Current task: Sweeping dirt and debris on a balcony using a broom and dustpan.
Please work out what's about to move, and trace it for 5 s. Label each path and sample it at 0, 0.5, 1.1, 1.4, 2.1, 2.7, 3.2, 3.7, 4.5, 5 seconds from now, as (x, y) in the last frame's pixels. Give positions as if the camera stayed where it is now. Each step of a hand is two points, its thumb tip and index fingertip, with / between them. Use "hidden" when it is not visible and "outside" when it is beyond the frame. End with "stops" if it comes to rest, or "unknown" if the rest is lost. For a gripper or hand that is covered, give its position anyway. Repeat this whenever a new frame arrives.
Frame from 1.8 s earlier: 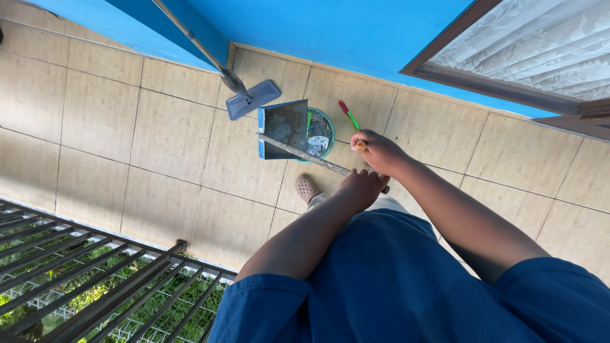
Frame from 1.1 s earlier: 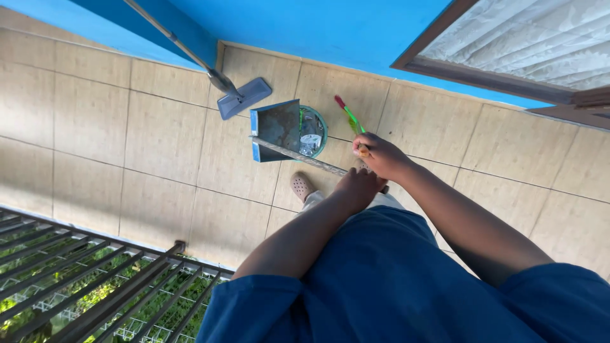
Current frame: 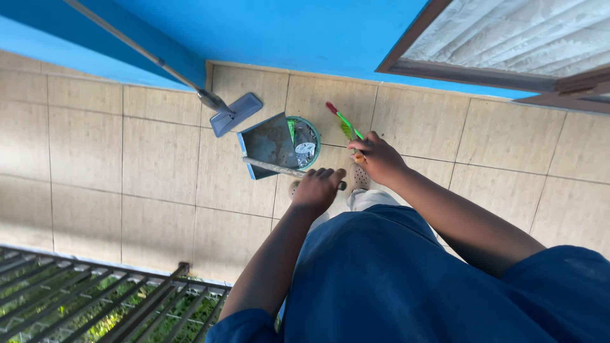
green broom with red and green bristles: (350, 130) (425, 191) (508, 312) (522, 304) outside outside outside outside (584, 300) (509, 232)
grey metal long-handled dustpan: (267, 148) (350, 190) (433, 253) (442, 253) (568, 251) (571, 241) (582, 242) (555, 248) (458, 226) (453, 209)
left hand: (335, 184)/(342, 173) (324, 223)/(326, 222) (402, 275)/(407, 271) (403, 260)/(407, 258) (532, 264)/(538, 264) (536, 261)/(546, 261) (546, 260)/(550, 259) (530, 255)/(529, 251) (437, 246)/(437, 243) (437, 234)/(442, 232)
right hand: (357, 155)/(352, 146) (448, 214)/(431, 199) (520, 332)/(487, 315) outside/(484, 325) outside outside outside outside (540, 326)/(533, 328) outside/(517, 330)

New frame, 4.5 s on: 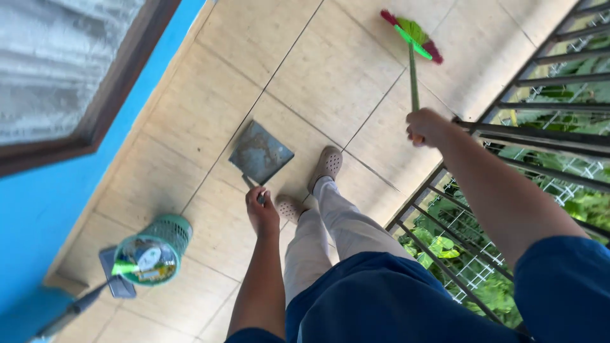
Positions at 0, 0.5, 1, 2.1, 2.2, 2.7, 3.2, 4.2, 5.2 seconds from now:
green broom with red and green bristles: (412, 53) (223, 178) (249, 37) (168, 173) (157, 239) (61, 340) outside outside (99, 305)
grey metal long-handled dustpan: (259, 154) (227, 162) (206, 173) (179, 188) (178, 192) (162, 250) (166, 319) outside outside
left hand: (267, 191)/(263, 188) (246, 193)/(244, 188) (230, 197)/(227, 196) (206, 217)/(200, 211) (202, 218)/(195, 213) (179, 269)/(175, 266) (166, 320)/(158, 324) outside (161, 293)/(148, 289)
right hand: (409, 119)/(409, 124) (329, 252)/(319, 239) (306, 136)/(311, 131) (263, 243)/(269, 233) (261, 275)/(263, 279) (132, 342)/(150, 341) outside outside (130, 311)/(136, 305)

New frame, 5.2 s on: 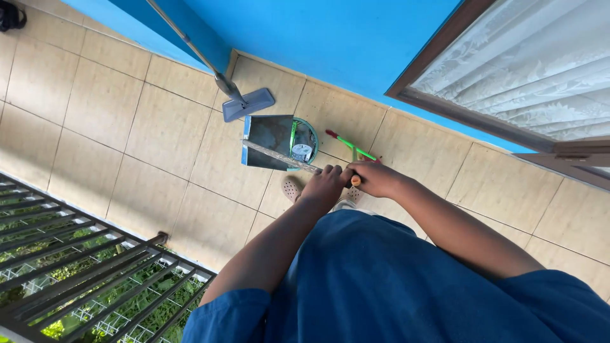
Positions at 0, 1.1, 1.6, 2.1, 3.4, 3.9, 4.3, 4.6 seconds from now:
green broom with red and green bristles: (355, 154) (376, 158) (369, 163) (308, 120) (357, 116) (373, 162) (389, 133) (361, 152)
grey metal long-handled dustpan: (268, 142) (276, 138) (284, 141) (259, 159) (329, 210) (318, 224) (316, 190) (327, 181)
left hand: (336, 187)/(343, 178) (356, 198)/(365, 187) (341, 201)/(355, 190) (269, 239)/(280, 227) (297, 285)/(296, 277) (293, 259)/(291, 256) (297, 221)/(295, 218) (321, 203)/(320, 202)
right hand: (351, 179)/(350, 180) (386, 183)/(389, 176) (402, 212)/(405, 224) (346, 175)/(345, 179) (385, 167)/(385, 171) (427, 248)/(430, 255) (417, 217)/(422, 206) (386, 230)/(391, 218)

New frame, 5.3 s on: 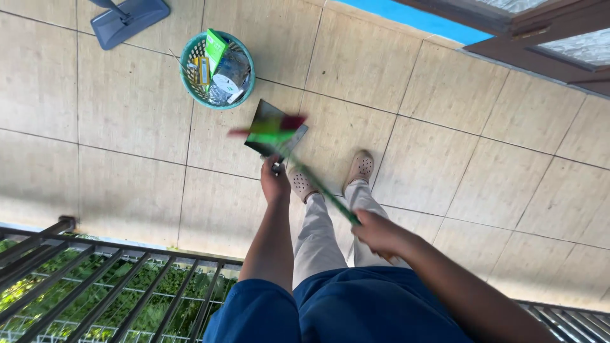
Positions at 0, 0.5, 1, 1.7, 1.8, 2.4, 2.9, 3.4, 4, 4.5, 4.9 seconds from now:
green broom with red and green bristles: (287, 154) (256, 145) (231, 146) (283, 120) (276, 140) (285, 136) (268, 192) (463, 175) (442, 222) (472, 265) (475, 324)
grey metal long-handled dustpan: (274, 132) (255, 162) (241, 183) (235, 175) (240, 177) (249, 173) (269, 162) (340, 163) (387, 175) (402, 196) (391, 234)
left hand: (280, 163)/(275, 157) (259, 211)/(257, 211) (242, 222)/(237, 222) (252, 221)/(248, 220) (252, 220)/(248, 219) (251, 218)/(249, 213) (255, 212)/(256, 207) (292, 203)/(297, 201) (345, 192)/(353, 193) (365, 203)/(367, 200) (379, 222)/(369, 221)
right hand: (354, 230)/(352, 214) (350, 221)/(341, 203) (318, 212)/(313, 197) (353, 210)/(351, 192) (338, 226)/(338, 209) (375, 243)/(374, 221) (344, 272)/(342, 257) (453, 303)/(449, 289) (388, 294)/(379, 288) outside outside

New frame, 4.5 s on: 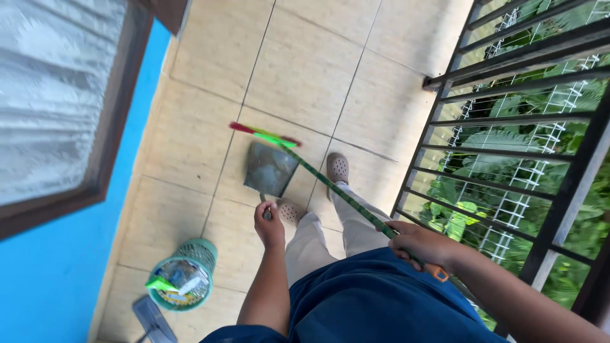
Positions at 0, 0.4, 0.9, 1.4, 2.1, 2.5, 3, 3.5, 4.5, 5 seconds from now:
green broom with red and green bristles: (292, 154) (363, 138) (373, 103) (369, 64) outside (321, 47) (378, 3) (333, 29) (373, 42) (335, 39)
grey metal long-handled dustpan: (270, 169) (300, 185) (307, 168) (307, 136) (297, 77) (301, 57) (300, 46) (304, 52) (315, 72) (319, 74)
left hand: (272, 205)/(269, 203) (280, 203)/(281, 208) (279, 191)/(279, 199) (287, 178)/(285, 182) (291, 118)/(287, 120) (306, 100)/(301, 101) (303, 94)/(297, 96) (305, 95)/(300, 96) (308, 114)/(303, 115) (308, 113)/(305, 114)
right hand: (390, 244)/(380, 227) (410, 222)/(403, 193) (422, 172)/(407, 153) (418, 142)/(416, 144) (404, 44)/(401, 49) (368, 118)/(361, 125) (393, 90)/(390, 95) (374, 107)/(367, 112) (396, 134)/(393, 136) (399, 137)/(383, 135)

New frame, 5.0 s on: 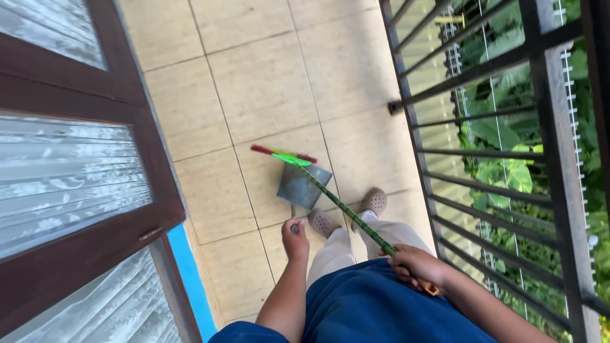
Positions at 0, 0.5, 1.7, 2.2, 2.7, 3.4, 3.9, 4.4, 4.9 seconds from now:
green broom with red and green bristles: (307, 173) (325, 168) (233, 179) (199, 122) (218, 180) (196, 106) (206, 161) (100, 168) (139, 153)
grey metal long-handled dustpan: (302, 186) (260, 227) (156, 230) stops
left hand: (301, 222)/(299, 224) (257, 259)/(253, 260) (224, 286)/(206, 282) outside outside (195, 226)/(192, 218) (184, 228)/(178, 218) (181, 244)/(182, 235) (188, 264)/(194, 254)
right hand: (394, 262)/(378, 256) (411, 257)/(405, 239) (295, 228)/(299, 233) (273, 171)/(276, 175) (266, 230)/(272, 230) (259, 128)/(267, 130) (259, 192)/(266, 193) (179, 182)/(189, 188) (205, 181)/(209, 169)

